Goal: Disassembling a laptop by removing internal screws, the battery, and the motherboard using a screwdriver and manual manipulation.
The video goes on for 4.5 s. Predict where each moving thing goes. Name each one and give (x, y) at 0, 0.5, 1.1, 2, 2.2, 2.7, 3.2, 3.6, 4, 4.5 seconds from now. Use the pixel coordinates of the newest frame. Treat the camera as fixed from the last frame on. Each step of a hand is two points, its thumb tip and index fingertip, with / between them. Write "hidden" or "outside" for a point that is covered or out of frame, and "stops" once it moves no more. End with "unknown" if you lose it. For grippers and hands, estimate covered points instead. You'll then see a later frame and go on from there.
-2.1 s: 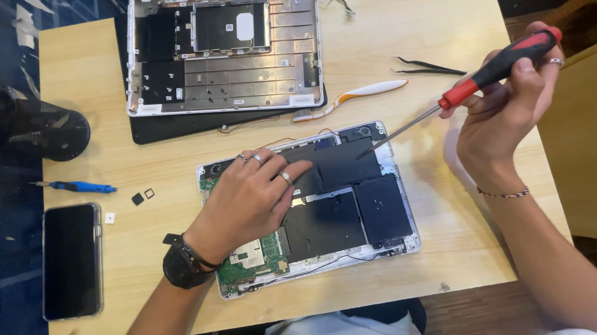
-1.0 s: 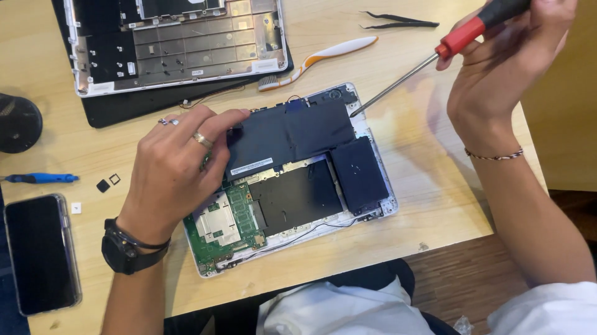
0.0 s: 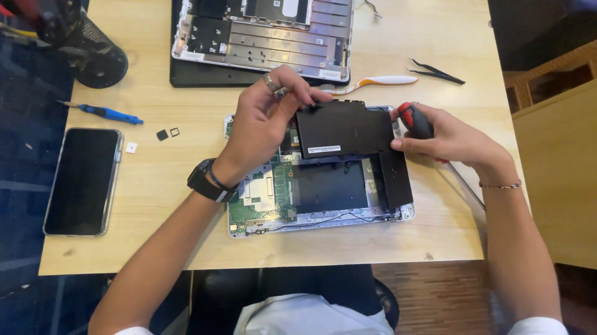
red and black screwdriver: (436, 151) (460, 136) (452, 136) (480, 104) (487, 101) (486, 98) (500, 97) (498, 100) (463, 112) (453, 111)
black L-shaped laptop battery: (357, 131) (374, 110) (368, 119) (401, 112) (408, 114) (411, 101) (424, 105) (427, 105) (400, 98) (398, 91)
left hand: (302, 90)/(305, 103) (290, 84)/(294, 84) (295, 113)/(307, 93) (330, 164)/(347, 111) (331, 163)/(350, 112) (330, 150)/(340, 108) (329, 163)/(351, 114) (333, 160)/(350, 115) (323, 136)/(333, 95) (316, 126)/(326, 92)
right hand: (391, 144)/(389, 131) (423, 119)/(431, 121) (408, 115)/(414, 125) (451, 91)/(453, 95) (460, 91)/(458, 94) (456, 87)/(455, 89) (469, 88)/(470, 90) (467, 89)/(467, 93) (440, 95)/(436, 104) (430, 95)/(425, 104)

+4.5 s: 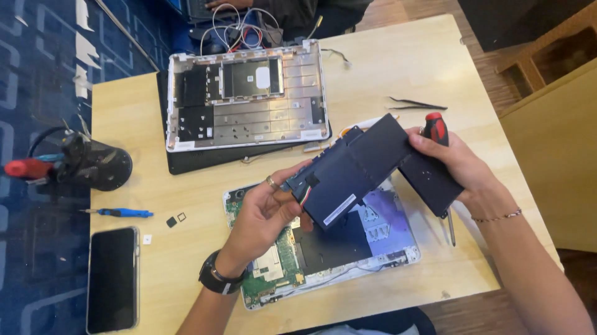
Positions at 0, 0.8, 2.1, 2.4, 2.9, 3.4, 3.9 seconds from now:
red and black screwdriver: (437, 147) (419, 158) (307, 71) (310, 65) (311, 77) (310, 80) (466, 101)
black L-shaped laptop battery: (371, 157) (357, 91) (261, 72) (264, 62) (262, 75) (265, 76) (267, 77)
left hand: (301, 207)/(307, 164) (271, 164)/(277, 151) (295, 184)/(310, 183) (308, 190)/(323, 191) (317, 199)/(333, 201) (310, 195)/(326, 198) (255, 163)/(268, 160)
right hand: (410, 137)/(410, 142) (401, 124)/(396, 117) (298, 85)/(308, 84) (300, 83)/(316, 84) (301, 87)/(320, 88) (300, 87)/(317, 91) (491, 69)/(452, 72)

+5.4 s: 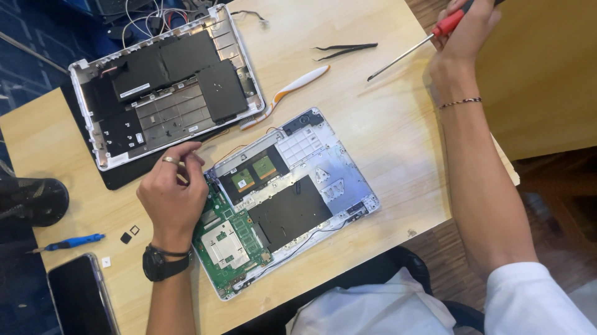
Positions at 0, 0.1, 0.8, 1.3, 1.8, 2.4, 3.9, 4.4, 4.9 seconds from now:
red and black screwdriver: (448, 23) (449, 17) (239, 88) (268, 70) (261, 83) (264, 68) (322, 106) (349, 64) (348, 58)
left hand: (188, 154)/(199, 148) (194, 154)/(204, 147) (208, 157)/(212, 155) (187, 144)/(166, 126) (165, 130)/(162, 124) (155, 129)/(154, 131) (194, 185)/(194, 185) (204, 180)/(204, 182) (194, 178)/(191, 180)
right hand: outside/(462, 9) outside/(460, 5) (252, 80)/(245, 71) (285, 58)/(274, 58) (278, 73)/(265, 74) (281, 56)/(269, 56) (330, 57)/(322, 74) (366, 17)/(352, 41) (362, 15)/(350, 40)

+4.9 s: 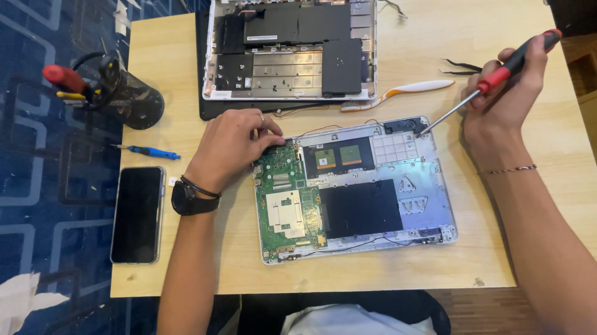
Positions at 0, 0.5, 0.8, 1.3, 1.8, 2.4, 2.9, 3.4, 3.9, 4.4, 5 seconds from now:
red and black screwdriver: (493, 80) (494, 79) (495, 82) (491, 81) (450, 101) (450, 79) (468, 70) (481, 68) (490, 67) (487, 65) (482, 69)
green motherboard: (287, 206) (287, 206) (287, 206) (287, 206) (287, 206) (287, 206) (287, 206) (286, 208) (279, 235) (279, 219) (281, 224)
left hand: (282, 139)/(278, 141) (271, 156)/(265, 146) (269, 153)/(265, 144) (263, 148)/(262, 145) (278, 158)/(272, 142) (299, 213)/(312, 191) (317, 252)/(312, 187) (315, 252)/(312, 177) (298, 278)/(301, 199) (303, 279)/(307, 226) (300, 288)/(306, 230)
right hand: (540, 40)/(503, 63) (536, 41)/(502, 63) (536, 42)/(502, 63) (529, 43)/(498, 67) (502, 77)/(474, 80) (495, 64)/(478, 69) (519, 55)/(496, 59) (541, 54)/(508, 56) (554, 58)/(514, 56) (542, 59)/(512, 61) (538, 59)/(510, 66)

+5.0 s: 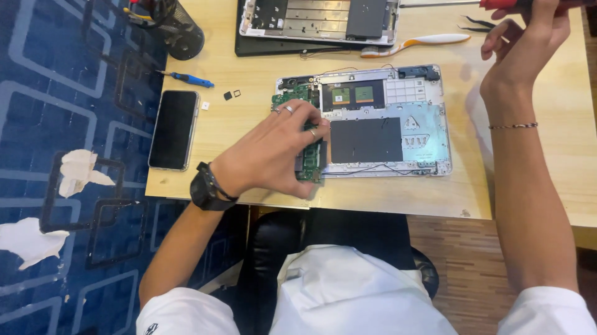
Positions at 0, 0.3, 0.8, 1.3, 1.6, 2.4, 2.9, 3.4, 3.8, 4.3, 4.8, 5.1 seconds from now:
red and black screwdriver: (496, 3) (485, 8) (465, 17) (376, 63) (323, 115) (353, 73) (416, 35) (436, 26) (426, 31) (434, 29) (453, 17) (469, 9)
green motherboard: (300, 135) (298, 132) (304, 131) (302, 130) (300, 135) (301, 135) (285, 138) (298, 134) (299, 140) (287, 131) (285, 84) (294, 11)
left hand: (311, 189)/(321, 141) (309, 168)/(322, 114) (320, 179)/(326, 126) (324, 180)/(323, 144) (323, 185)/(324, 158) (295, 178)/(317, 155) (290, 162)/(300, 157) (296, 160)/(305, 157) (290, 151)/(311, 138) (283, 151)/(301, 135) (280, 102)/(301, 87) (284, 36)/(317, 7)
right hand: outside/(523, 2) outside/(523, 1) outside/(485, 19) (389, 89)/(396, 69) (323, 154)/(323, 141) (336, 115)/(345, 110) (380, 77)/(397, 68) (390, 74)/(409, 65) (384, 79)/(402, 71) (390, 75)/(409, 65) (413, 60)/(426, 28) (425, 51)/(441, 25)

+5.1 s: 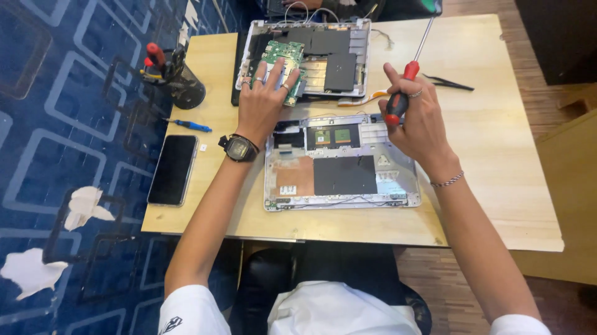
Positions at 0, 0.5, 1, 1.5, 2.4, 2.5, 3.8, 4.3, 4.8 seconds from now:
red and black screwdriver: (410, 72) (414, 69) (426, 63) (489, 81) (440, 128) stops
green motherboard: (278, 72) (305, 55) (301, 60) (288, 61) stops
white and orange toothbrush: (378, 95) (378, 95) (378, 95) (378, 95) (378, 95) (379, 92) (319, 145) (325, 135) (315, 145)
left hand: (271, 90)/(296, 69) (299, 86)/(319, 57) (280, 87)/(300, 39) (279, 109)/(286, 103) (281, 111)/(279, 119) (282, 101)/(279, 109) (307, 149)/(306, 98) stops
right hand: (382, 102)/(390, 83) (385, 102)/(393, 82) (399, 91)/(407, 80) (462, 115)/(457, 101) (412, 104)/(413, 89) (395, 102)/(399, 90) (330, 147)/(340, 145) (334, 140)/(345, 136) (327, 147)/(339, 145)

